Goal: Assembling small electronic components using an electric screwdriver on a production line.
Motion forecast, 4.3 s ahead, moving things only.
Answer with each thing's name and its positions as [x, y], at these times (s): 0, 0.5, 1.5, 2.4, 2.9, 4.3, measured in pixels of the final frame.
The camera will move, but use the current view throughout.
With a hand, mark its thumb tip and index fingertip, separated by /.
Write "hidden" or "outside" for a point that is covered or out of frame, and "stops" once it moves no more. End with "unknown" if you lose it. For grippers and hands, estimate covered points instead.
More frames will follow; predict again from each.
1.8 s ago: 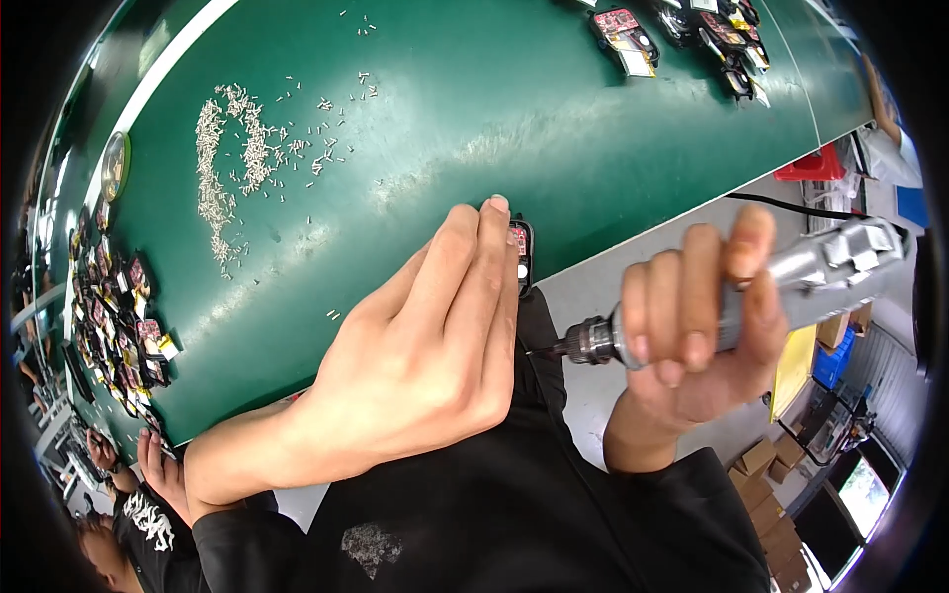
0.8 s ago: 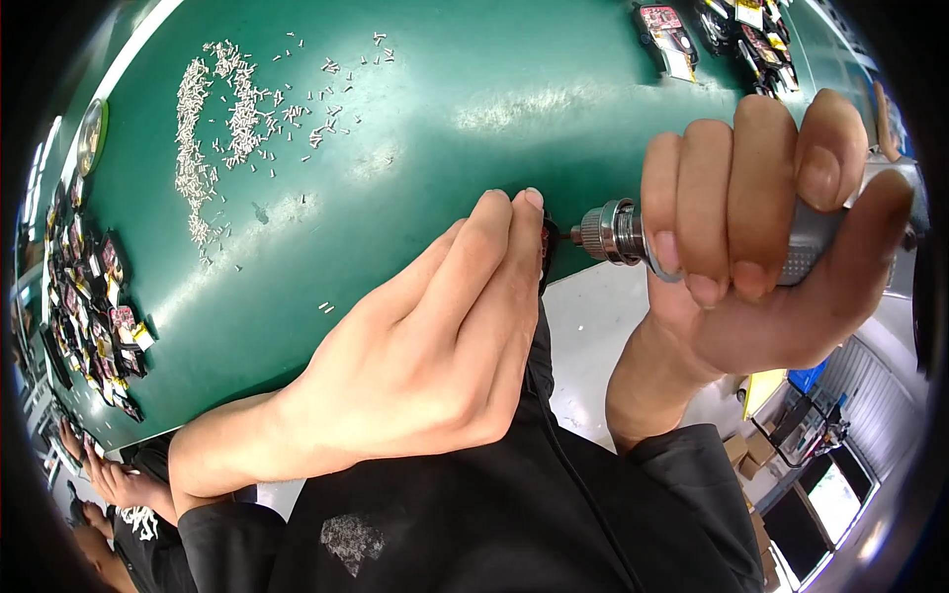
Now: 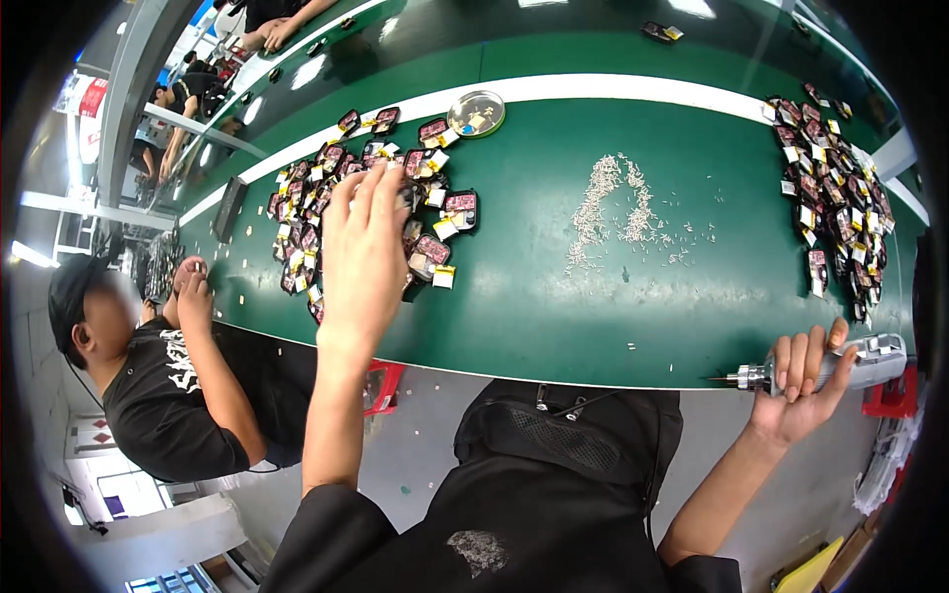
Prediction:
silver electric screwdriver: [820, 368] [804, 361] [794, 415] [824, 417] [837, 435] [791, 397]
black electronic module with red circuit board: [817, 270] [817, 270] [817, 270] [817, 270] [808, 211] [750, 348]
small silver screw: hidden [560, 258] [661, 404] [706, 409] [747, 415] hidden
left hand: [401, 213]/[409, 175] [536, 275]/[553, 256] [652, 393]/[656, 401] [701, 407]/[704, 402] [809, 287]/[816, 259] [726, 351]/[746, 330]
right hand: [856, 348]/[837, 341] [833, 337]/[816, 336] [866, 393]/[847, 389] [856, 406]/[842, 402] [861, 428]/[852, 424] [784, 381]/[775, 379]

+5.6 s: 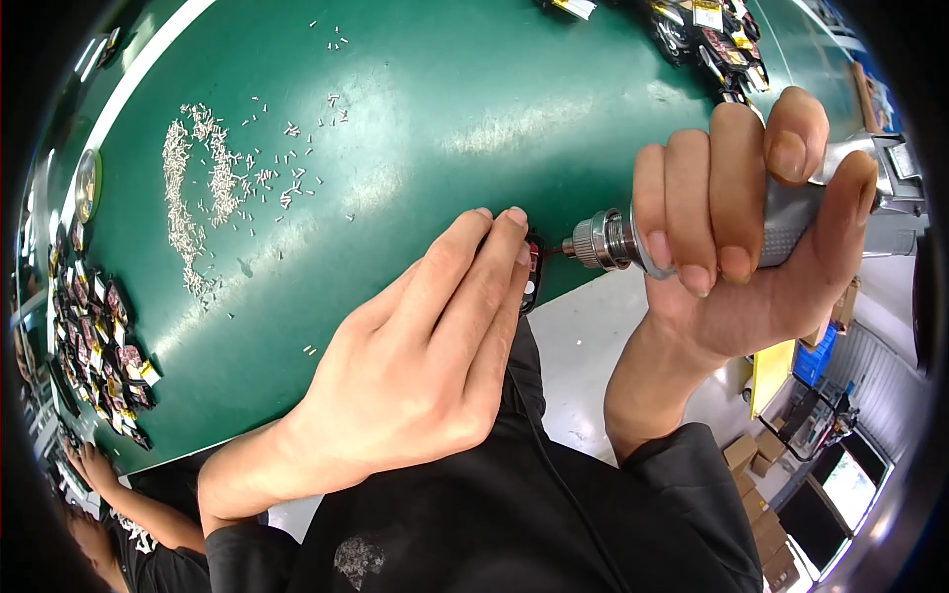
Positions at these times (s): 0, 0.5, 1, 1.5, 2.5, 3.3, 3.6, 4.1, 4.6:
silver electric screwdriver: [764, 227] [779, 254] [773, 236] [756, 208] [734, 207] [751, 210] [744, 209] [739, 208] [736, 206]
right hand: [867, 183]/[790, 172] [887, 204]/[806, 211] [872, 184]/[813, 189] [846, 155]/[801, 153] [835, 147]/[792, 149] [838, 166]/[798, 161] [836, 167]/[796, 160] [829, 168]/[791, 162] [825, 167]/[786, 159]

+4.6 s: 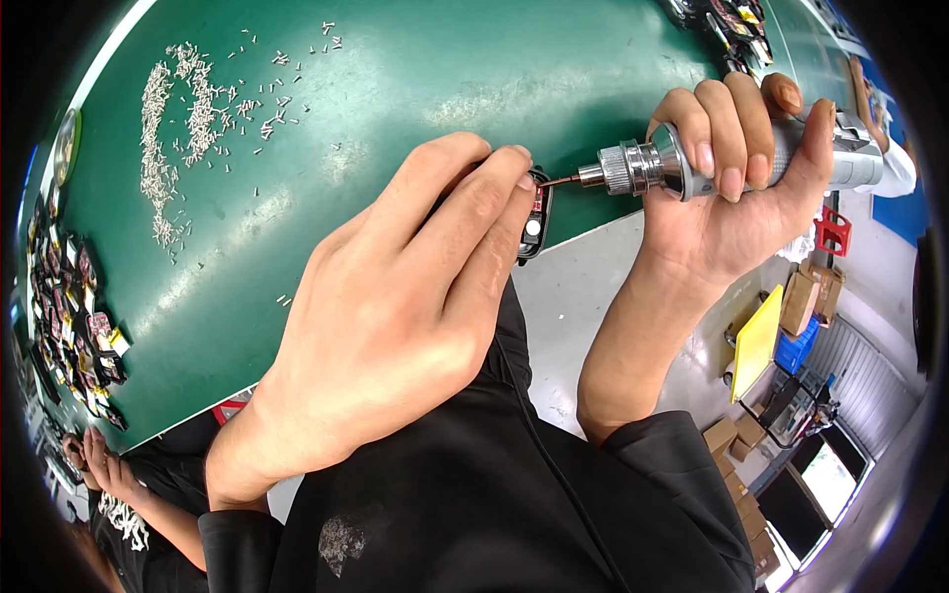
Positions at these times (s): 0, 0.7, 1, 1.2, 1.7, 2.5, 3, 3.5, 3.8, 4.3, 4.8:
silver electric screwdriver: [746, 157] [770, 180] [808, 193] [798, 213] [755, 234] [752, 231] [749, 203] [789, 209] [775, 190] [809, 209] [803, 199]
left hand: [467, 261]/[523, 185] [471, 250]/[517, 186] [472, 254]/[517, 188] [470, 262]/[518, 190] [494, 246]/[528, 194] [489, 243]/[534, 198] [495, 257]/[531, 198] [490, 274]/[524, 198] stops
right hand: [834, 129]/[797, 114] [880, 141]/[818, 125] unknown

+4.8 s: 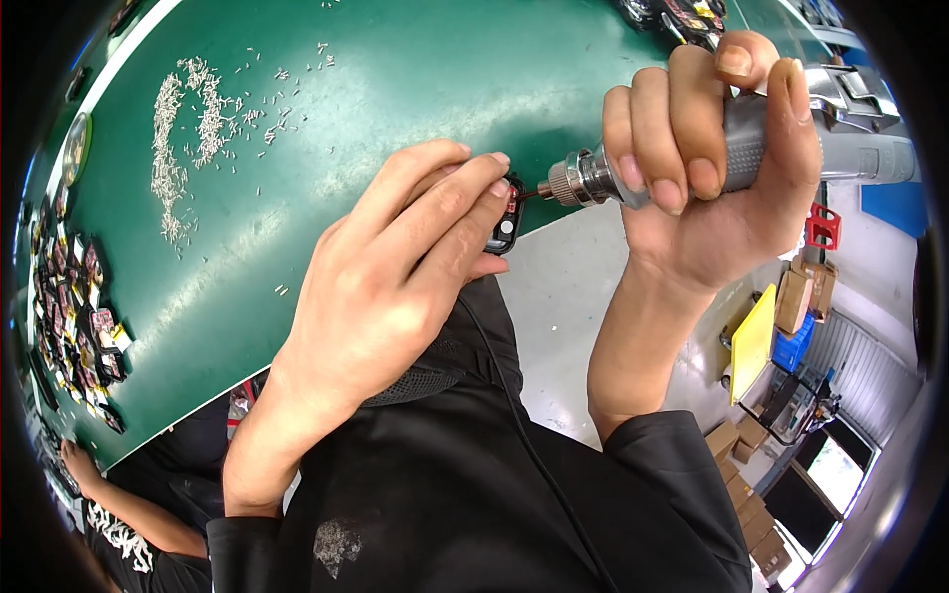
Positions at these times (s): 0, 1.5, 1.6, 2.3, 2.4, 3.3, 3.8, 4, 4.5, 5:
silver electric screwdriver: [734, 145] [693, 164] [691, 163] [679, 157] [687, 158] [732, 150] [721, 157] [743, 156] [747, 173] [615, 134]
black electronic module with red circuit board: [504, 213] [513, 207] [514, 207] [513, 207] [517, 207] [512, 215] [508, 217] [506, 206] [243, 245] [80, 293]
left hand: [476, 262]/[497, 192] [474, 245]/[506, 193] [473, 244]/[508, 194] [477, 248]/[510, 191] [487, 258]/[511, 193] [489, 265]/[504, 190] [481, 265]/[500, 194] [477, 253]/[502, 183] [264, 277]/[216, 216] [97, 300]/[70, 280]
right hand: [812, 103]/[740, 61] [787, 121]/[749, 106] [784, 119]/[746, 105] [781, 109]/[738, 100] [785, 110]/[743, 99] [817, 115]/[759, 78] [802, 104]/[720, 100] [783, 91]/[703, 86] [817, 152]/[764, 126] [655, 78]/[621, 89]

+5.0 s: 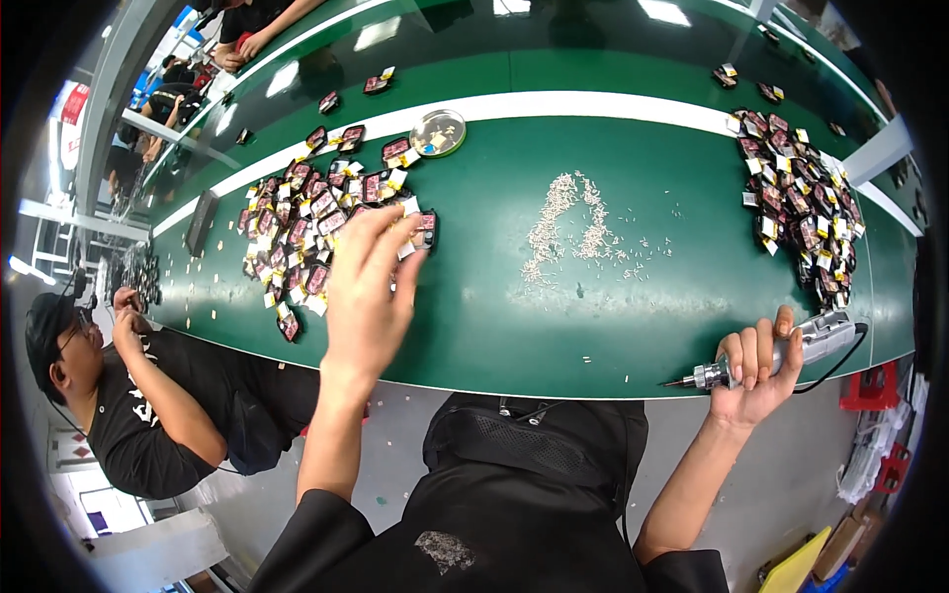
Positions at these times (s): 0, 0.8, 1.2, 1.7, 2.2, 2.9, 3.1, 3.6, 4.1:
black electronic module with red circuit board: [329, 102] [329, 102] [329, 102] [309, 101] hidden hidden hidden hidden hidden
black electronic module with red circuit board: [378, 82] [378, 82] [378, 82] [378, 82] [344, 79] hidden hidden hidden hidden
left hand: [409, 252]/[407, 219] [244, 151]/[229, 134] [246, 133]/[244, 124] [317, 112]/[318, 98] [347, 90]/[353, 71] [707, 140]/[724, 80] [539, 125]/[550, 90] [521, 238]/[529, 226] [513, 221]/[513, 216]
right hand: [801, 331]/[786, 334] [808, 353]/[794, 344] [815, 344]/[797, 346] [806, 342]/[791, 345] [786, 335]/[774, 339] [784, 337]/[771, 342] [798, 345]/[786, 348] [805, 340]/[792, 342] [806, 339]/[795, 342]

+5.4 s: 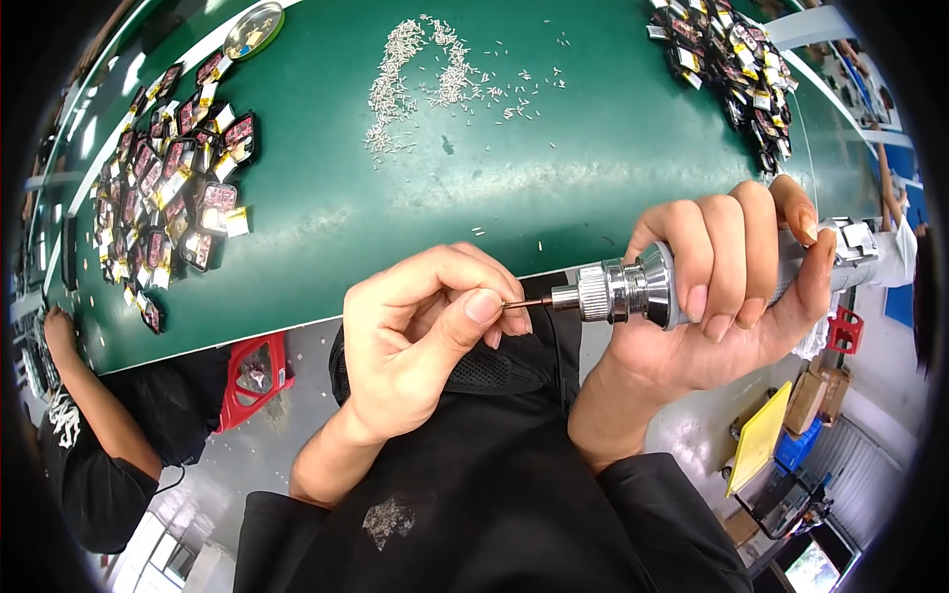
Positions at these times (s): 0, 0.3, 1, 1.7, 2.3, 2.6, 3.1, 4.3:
silver electric screwdriver: [734, 274] [734, 266] [752, 220] [720, 188] [741, 253] [726, 279] [709, 268] [778, 202]
black electronic module with red circuit board: outside outside outside outside [601, 154] [613, 205] [624, 216] [622, 243]
small silver screw: [504, 305] [512, 299] [568, 226] [574, 209] [607, 288] [600, 321] hidden hidden
left hand: [494, 298]/[513, 303] [503, 291]/[515, 296] [482, 165]/[493, 135] outside [577, 160]/[631, 123] [604, 209]/[648, 180] [606, 220]/[646, 194] [586, 242]/[621, 206]
right hand: [839, 242]/[812, 236] [836, 239]/[811, 228] [796, 203]/[785, 195] [731, 164]/[719, 166] [751, 236]/[738, 239] [734, 264]/[718, 265] [691, 249]/[677, 249] [838, 199]/[804, 177]

